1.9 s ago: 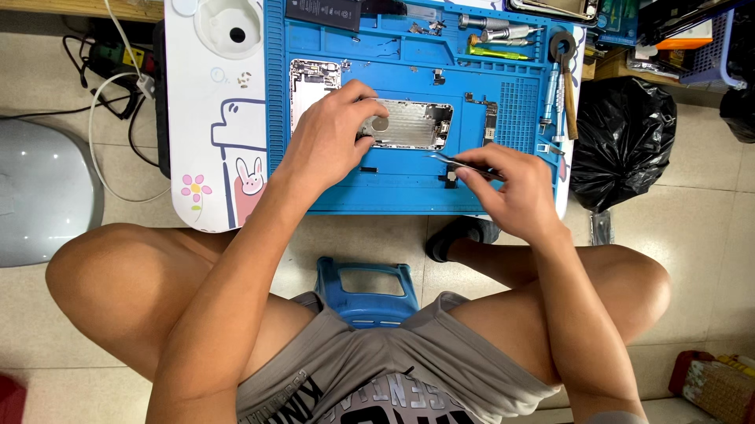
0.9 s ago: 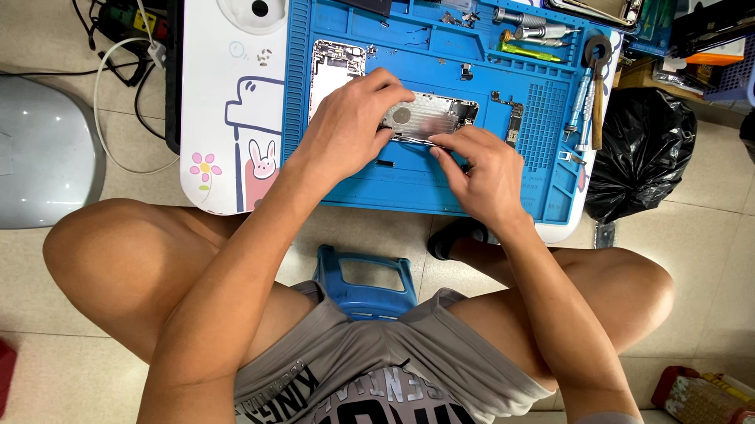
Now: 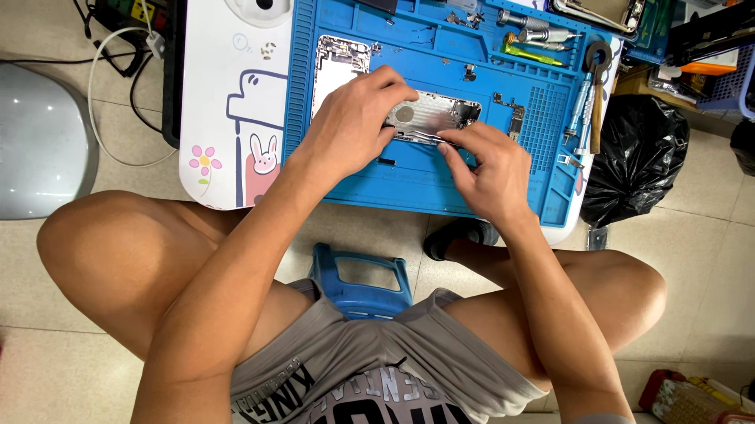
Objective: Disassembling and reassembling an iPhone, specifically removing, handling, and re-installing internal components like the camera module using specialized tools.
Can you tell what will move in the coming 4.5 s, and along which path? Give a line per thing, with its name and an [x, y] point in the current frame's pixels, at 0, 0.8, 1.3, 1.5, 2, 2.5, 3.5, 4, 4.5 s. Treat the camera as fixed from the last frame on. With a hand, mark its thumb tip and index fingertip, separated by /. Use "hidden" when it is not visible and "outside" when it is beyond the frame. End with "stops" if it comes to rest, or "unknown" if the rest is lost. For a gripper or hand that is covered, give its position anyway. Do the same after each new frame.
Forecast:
left hand: [391, 132]/[413, 95] [391, 131]/[415, 106] [393, 130]/[416, 99] [391, 129]/[416, 100] [388, 128]/[417, 103] [398, 132]/[434, 98] [379, 123]/[430, 91] [380, 126]/[428, 98] [387, 132]/[428, 100]

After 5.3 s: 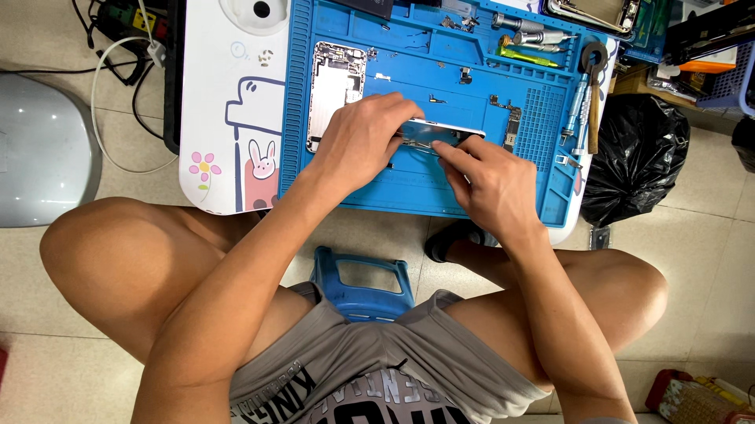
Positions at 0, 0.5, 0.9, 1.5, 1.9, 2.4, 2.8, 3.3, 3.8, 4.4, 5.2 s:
left hand: [397, 136]/[418, 117] [399, 139]/[414, 124] stops

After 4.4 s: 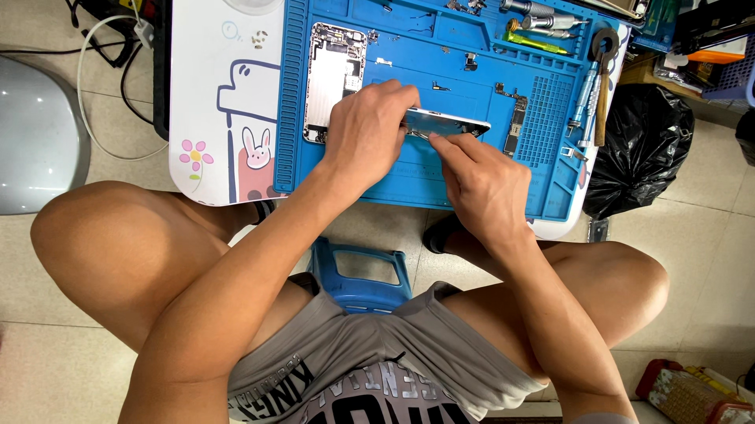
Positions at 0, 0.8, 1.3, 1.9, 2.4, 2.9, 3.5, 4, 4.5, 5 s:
metal tweezers: [429, 139] [427, 140] [427, 138] [561, 180] [547, 187] stops
light blue precision screwdriver: [584, 97] [584, 97] [584, 97] [584, 97] [584, 97] [584, 97] [589, 86] [592, 107] [699, 95] [638, 121]
right hand: [446, 151]/[433, 142] [445, 153]/[431, 143] [446, 151]/[432, 142] [562, 182]/[556, 171] [545, 190]/[547, 178] [582, 100]/[592, 104] [579, 104]/[585, 118] [586, 130]/[594, 145] [684, 106]/[702, 92] [688, 93]/[647, 103]

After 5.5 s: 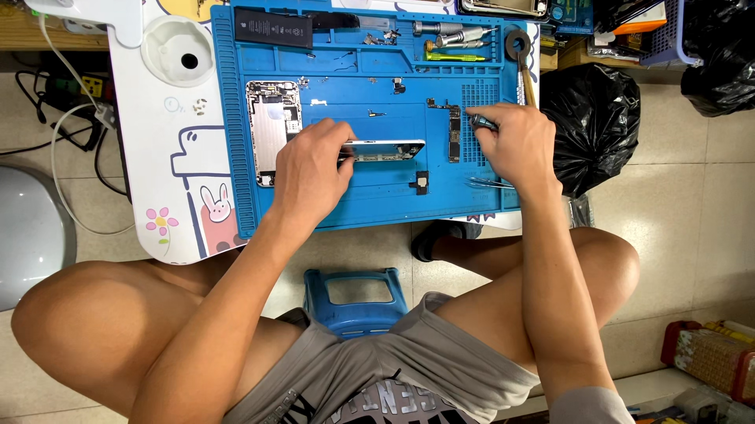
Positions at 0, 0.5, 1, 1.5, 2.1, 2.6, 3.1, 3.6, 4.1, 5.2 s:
light blue precision screwdriver: [484, 122] [477, 126] [477, 106] [470, 109] [453, 118] [384, 143] [384, 134] [392, 129] [404, 110] [399, 117]
left hand: [346, 160]/[350, 149] [345, 159]/[350, 149] [345, 159]/[349, 149] [345, 158]/[349, 148] [354, 162]/[354, 147] [383, 179]/[353, 143] [352, 124]/[359, 121] [369, 119]/[381, 105] [382, 124]/[386, 107] [381, 123]/[387, 120]
right hand: [486, 126]/[467, 118] [479, 128]/[466, 116] [469, 115]/[472, 113] [467, 116]/[470, 114] [438, 118]/[433, 122] [387, 144]/[383, 138] [387, 142]/[384, 130] [392, 137]/[390, 128] [393, 118]/[386, 118] [395, 127]/[391, 122]

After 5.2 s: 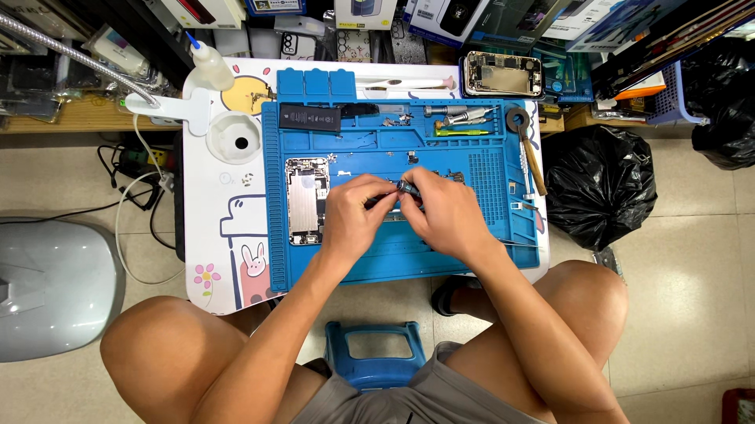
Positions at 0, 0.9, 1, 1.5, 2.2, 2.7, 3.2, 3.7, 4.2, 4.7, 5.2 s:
light blue precision screwdriver: [408, 190] [455, 196] [480, 187] [451, 180] [447, 182] [446, 181] [449, 181] [446, 182] [446, 182] [446, 182] [455, 180]
right hand: [407, 194]/[404, 189] [439, 178]/[423, 169] [477, 165]/[442, 160] [441, 168]/[429, 180] [436, 170]/[425, 182] [437, 168]/[424, 181] [440, 168]/[428, 182] [435, 170]/[424, 182] [436, 170]/[427, 183] [434, 171]/[425, 184] [451, 164]/[435, 181]

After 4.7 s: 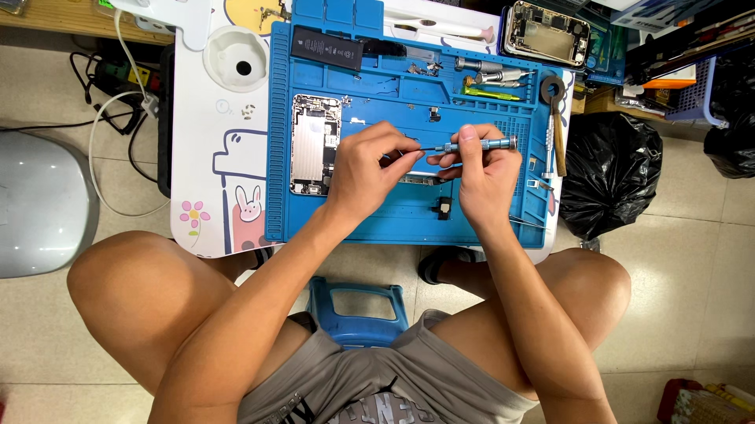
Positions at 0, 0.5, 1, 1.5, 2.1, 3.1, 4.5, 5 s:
silver iPhone rear housing: [412, 178] [412, 178] [412, 178] [400, 173] [392, 171] [390, 172] [398, 174] [397, 173]
light blue precision screwdriver: [474, 145] [484, 144] [480, 149] [468, 164] [431, 168] [425, 172] [433, 166] [433, 165]
left hand: [416, 149]/[419, 146] [417, 154]/[418, 145] [406, 175]/[405, 166] [372, 183]/[395, 158] [374, 181]/[391, 158] [375, 181]/[389, 161] [389, 186]/[388, 186] [389, 182]/[386, 185]
right hand: [465, 131]/[450, 145] [485, 126]/[461, 143] [478, 131]/[456, 147] [438, 154]/[450, 162] [406, 157]/[415, 172] [403, 155]/[412, 174] [433, 136]/[431, 160] [432, 135]/[430, 159]

